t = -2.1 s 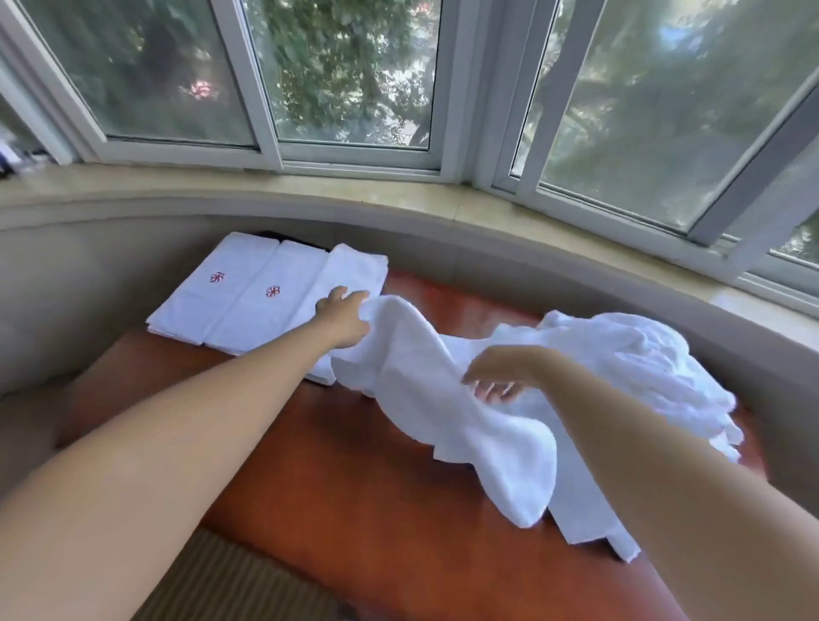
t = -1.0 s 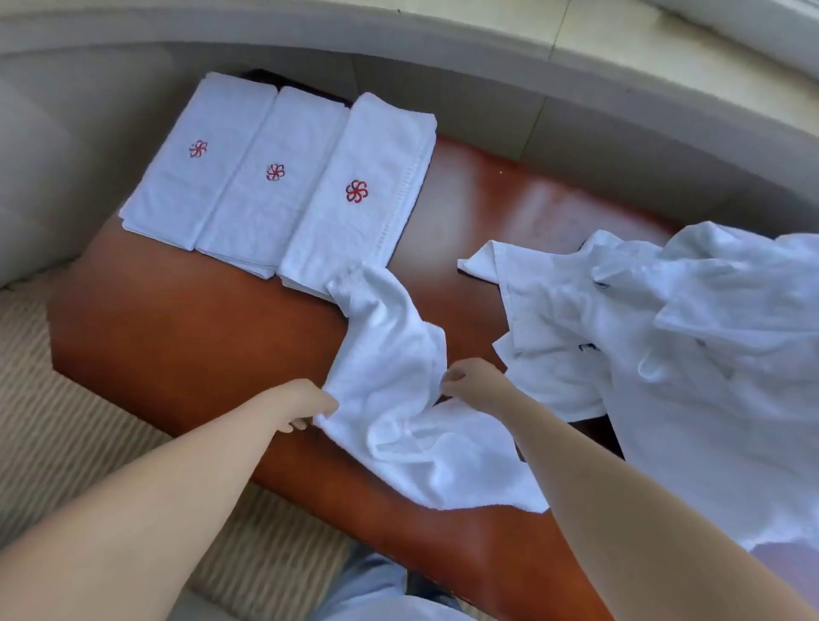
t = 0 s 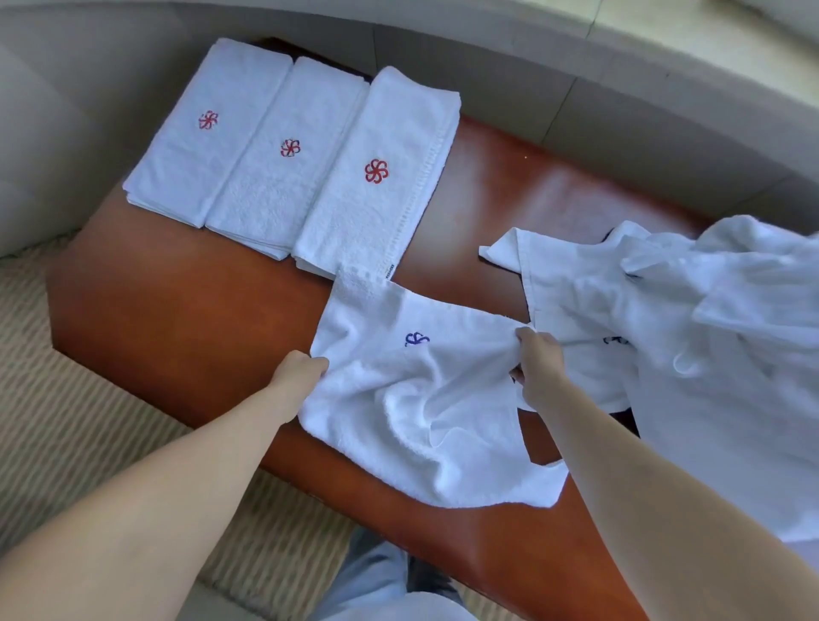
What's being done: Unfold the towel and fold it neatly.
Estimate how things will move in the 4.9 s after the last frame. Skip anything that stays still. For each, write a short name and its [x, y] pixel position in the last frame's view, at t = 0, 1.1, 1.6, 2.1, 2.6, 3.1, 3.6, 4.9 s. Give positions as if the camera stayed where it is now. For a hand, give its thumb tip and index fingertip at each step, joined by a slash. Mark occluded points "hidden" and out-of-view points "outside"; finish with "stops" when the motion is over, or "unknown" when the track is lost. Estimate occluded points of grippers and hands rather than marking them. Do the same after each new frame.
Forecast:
white towel with purple flower: [422, 397] [463, 360] [542, 303] [602, 317] [591, 321] [559, 326] [481, 507] [453, 358]
left hand: [320, 372]/[311, 374] [320, 321]/[323, 305] [290, 162]/[286, 172] [309, 149]/[314, 135] [309, 161]/[325, 127] [274, 206]/[277, 189] [227, 296]/[229, 293] [349, 432]/[337, 437]
right hand: [516, 337]/[514, 341] [579, 320]/[576, 322] outside outside outside outside [815, 417]/[816, 385] [554, 442]/[564, 442]

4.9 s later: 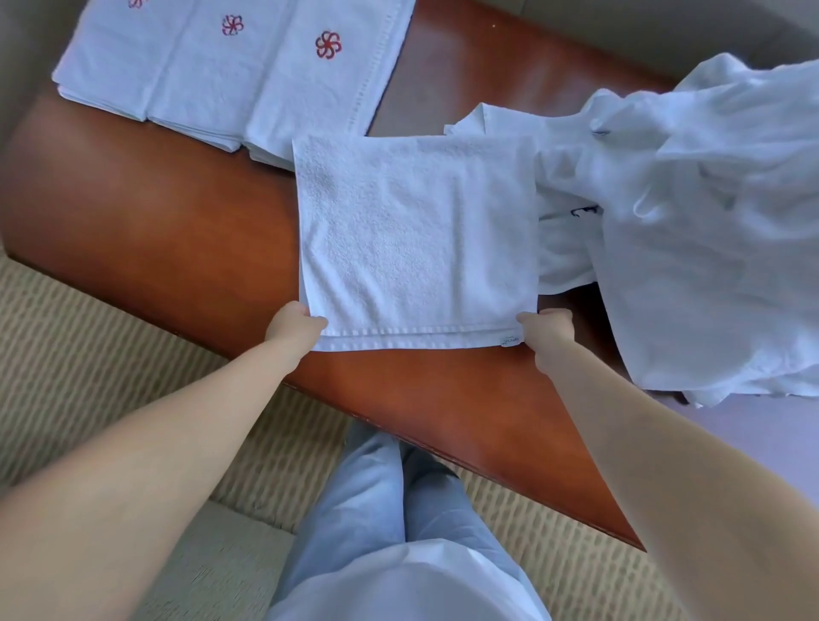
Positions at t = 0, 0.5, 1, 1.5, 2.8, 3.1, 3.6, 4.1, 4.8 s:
white towel with purple flower: [417, 241] [420, 245] [418, 250] [418, 249] [396, 125] [408, 285] [399, 306] [398, 279] [393, 269]
left hand: [316, 322]/[303, 323] [293, 293]/[294, 291] [306, 344]/[298, 347] [321, 337]/[303, 340] [79, 46]/[91, 42] [277, 354]/[273, 347] [270, 359]/[275, 355] [269, 253]/[275, 262] [320, 246]/[314, 218]
right hand: [522, 321]/[531, 320] [560, 297]/[563, 292] [530, 336]/[530, 335] [520, 330]/[528, 335] [716, 14]/[702, 9] [555, 329]/[556, 324] [546, 335]/[553, 339] [517, 223]/[519, 243] [469, 233]/[479, 202]

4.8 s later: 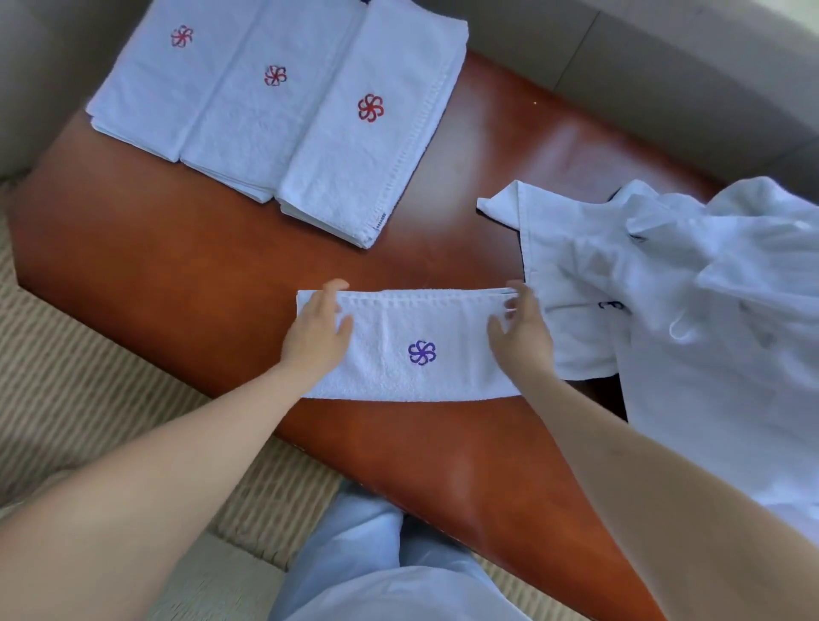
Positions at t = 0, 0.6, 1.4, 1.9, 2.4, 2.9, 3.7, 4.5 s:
white towel with purple flower: [417, 346] [423, 348] [458, 366] [440, 378] [191, 372] outside outside outside
left hand: [346, 316]/[342, 286] [379, 344]/[372, 303] [518, 322]/[512, 310] [447, 285]/[450, 278] [126, 240]/[85, 208] outside outside outside
right hand: [497, 318]/[510, 287] [481, 342]/[486, 309] [528, 387]/[533, 384] [543, 356]/[548, 342] [302, 257]/[312, 240] outside outside outside

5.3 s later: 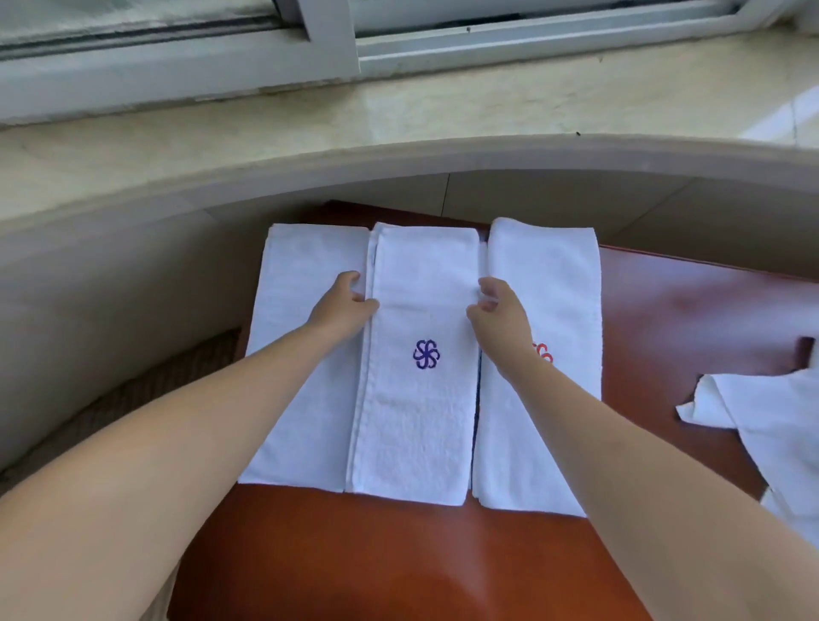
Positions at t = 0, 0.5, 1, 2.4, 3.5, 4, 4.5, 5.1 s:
left hand: [376, 298]/[356, 275] [375, 441]/[371, 434] [384, 525]/[396, 464] outside outside outside outside unknown
right hand: [478, 310]/[481, 281] [461, 460]/[459, 453] [469, 524]/[456, 476] outside outside outside outside outside

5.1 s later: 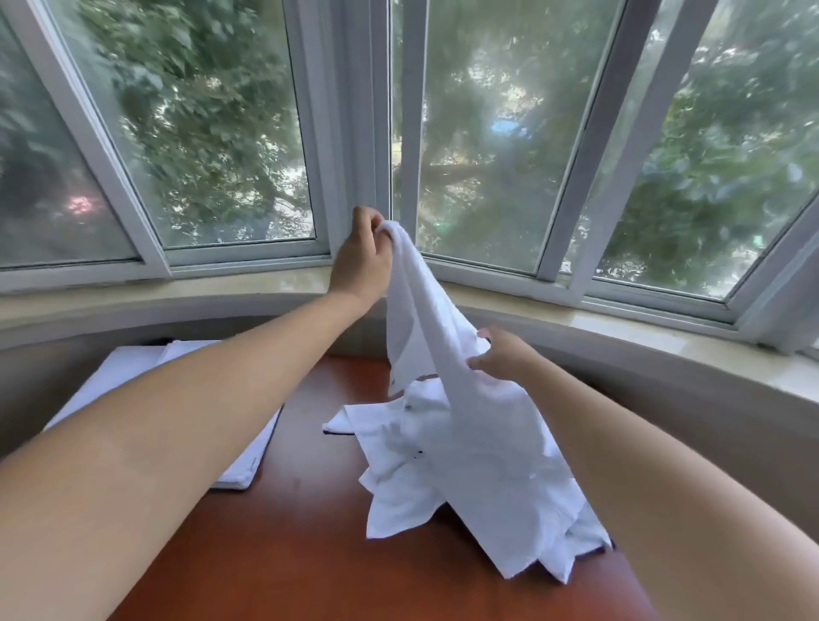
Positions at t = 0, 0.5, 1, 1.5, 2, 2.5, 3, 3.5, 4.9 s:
white towel with red flower: [438, 339] [266, 376] [125, 430] [256, 510] [319, 534] [325, 540] [312, 573] [320, 575] [330, 485]
left hand: [381, 229]/[377, 230] [138, 262]/[137, 262] [59, 257]/[63, 252] [133, 397]/[154, 392] [247, 531]/[241, 538] [250, 505]/[251, 503] [210, 593]/[206, 593] [223, 576]/[205, 578] [272, 518]/[269, 528]
right hand: [467, 364]/[479, 341] [307, 417]/[331, 408] [207, 399]/[215, 412] [263, 461]/[275, 470] [346, 512]/[354, 498] [302, 481]/[307, 473] [280, 520]/[299, 508] [319, 530]/[333, 528] [388, 459]/[390, 456]

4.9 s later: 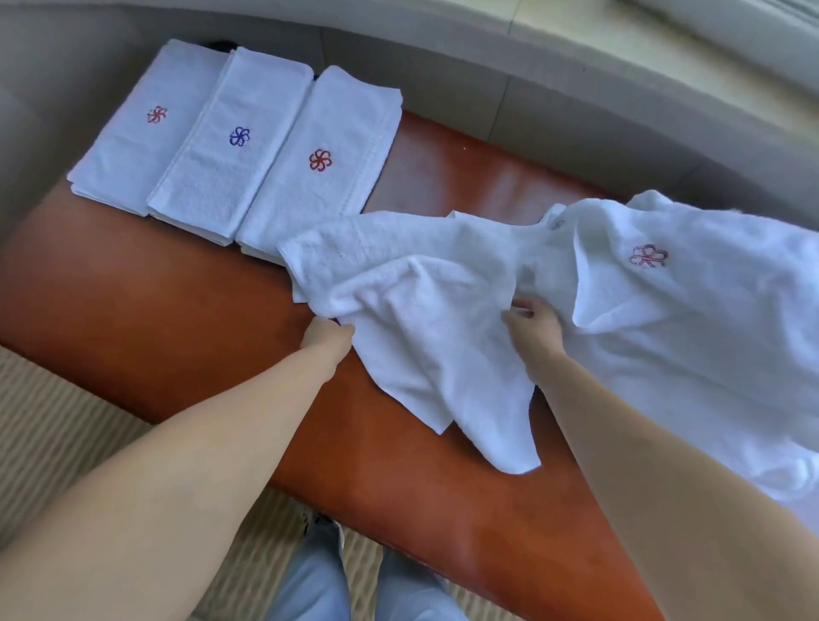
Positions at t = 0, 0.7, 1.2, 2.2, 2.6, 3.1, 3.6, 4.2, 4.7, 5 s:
white towel with red flower: [422, 314] [423, 320] [404, 309] [378, 387] [393, 379] [400, 411] [358, 523] [403, 370] [408, 356] [407, 359]
left hand: [349, 327]/[345, 334] [346, 298]/[337, 305] [214, 207]/[213, 208] [140, 215]/[128, 198] [138, 195]/[139, 173] [149, 264]/[123, 274] [138, 383]/[138, 365] [295, 398]/[289, 366] [298, 412]/[285, 409] [290, 403]/[283, 401]
right hand: [507, 310]/[509, 305] [495, 318]/[499, 331] [634, 287]/[622, 276] [732, 406]/[716, 368] [748, 398]/[759, 353] [741, 396]/[725, 381] [659, 483]/[655, 480] [501, 449]/[507, 426] [507, 454]/[512, 451] [510, 452]/[507, 452]

